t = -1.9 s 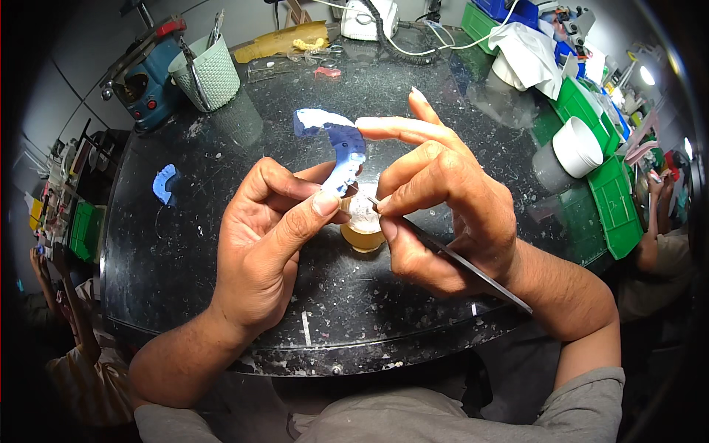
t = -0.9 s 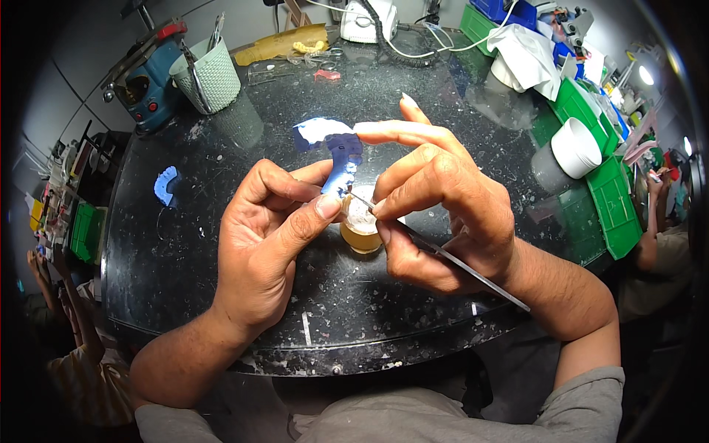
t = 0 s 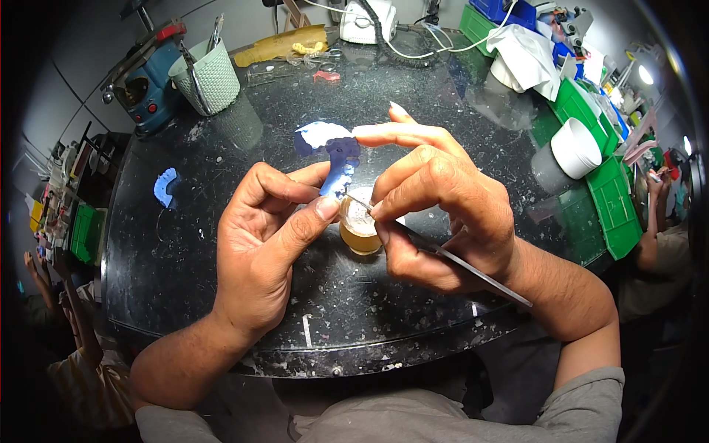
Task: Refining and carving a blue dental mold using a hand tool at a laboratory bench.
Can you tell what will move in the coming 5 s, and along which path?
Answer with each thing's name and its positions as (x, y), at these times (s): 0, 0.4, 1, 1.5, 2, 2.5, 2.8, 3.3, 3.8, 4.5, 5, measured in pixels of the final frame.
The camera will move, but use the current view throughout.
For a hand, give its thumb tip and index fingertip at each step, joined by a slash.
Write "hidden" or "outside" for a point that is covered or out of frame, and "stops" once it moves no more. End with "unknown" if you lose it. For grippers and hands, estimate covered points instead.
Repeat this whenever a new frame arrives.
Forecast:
left hand: (328, 208)/(310, 196) (326, 203)/(316, 166) (331, 203)/(322, 168) (329, 205)/(324, 174) (327, 206)/(327, 178) (328, 204)/(323, 179) (330, 205)/(321, 176) (332, 212)/(308, 178) stops

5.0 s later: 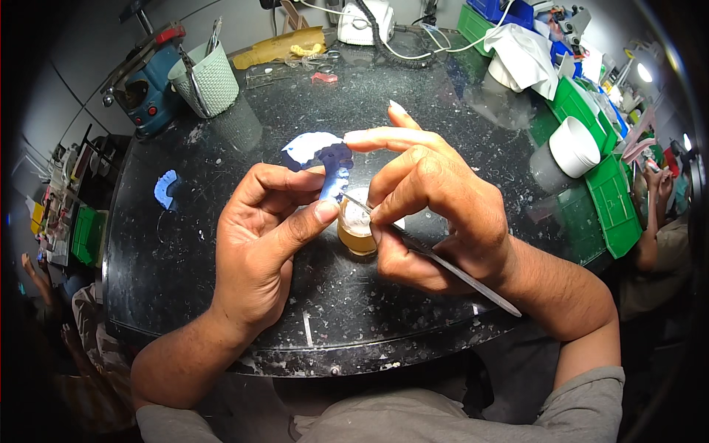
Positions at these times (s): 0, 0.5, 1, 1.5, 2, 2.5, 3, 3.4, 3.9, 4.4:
metal carving scalpel: (432, 255) (433, 255) (437, 250) (437, 254) (436, 251) (440, 249) (438, 249) (435, 254) (436, 254) (456, 234)
right hand: (391, 223)/(387, 221) (393, 220)/(389, 219) (396, 221)/(390, 220) (394, 221)/(391, 223) (393, 223)/(389, 222) (396, 222)/(389, 221) (397, 225)/(389, 221) (397, 225)/(387, 223) (397, 225)/(386, 223) (417, 205)/(405, 169)

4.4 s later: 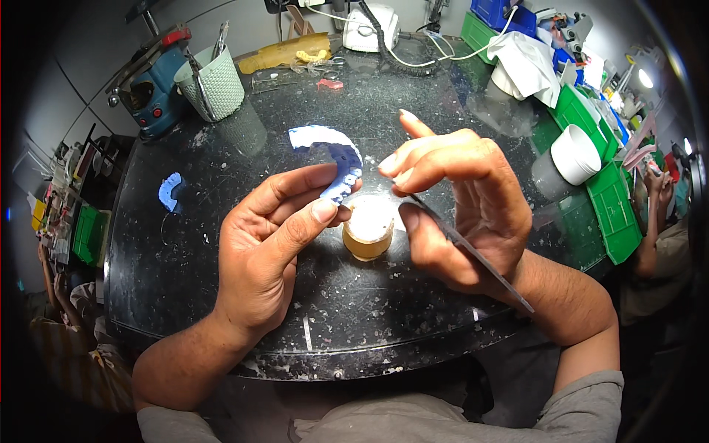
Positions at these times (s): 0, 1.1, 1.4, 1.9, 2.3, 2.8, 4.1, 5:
blue dental arch mold: (341, 153) (349, 169) (349, 171) (349, 171) (349, 171) (349, 170) (356, 164) (361, 165)
metal carving scalpel: (460, 241) (436, 265) stops
left hand: (325, 208)/(328, 167) (334, 220)/(331, 177) (334, 221)/(332, 178) (335, 221)/(332, 179) (334, 221)/(332, 178) (334, 224)/(334, 179) (330, 218)/(331, 177) (330, 217)/(331, 181)
right hand: (421, 214)/(411, 179) (392, 231)/(376, 225) (393, 235)/(377, 225) (395, 233)/(376, 226) (393, 231)/(375, 225) (394, 232)/(379, 227) (396, 224)/(379, 222) (397, 231)/(378, 221)

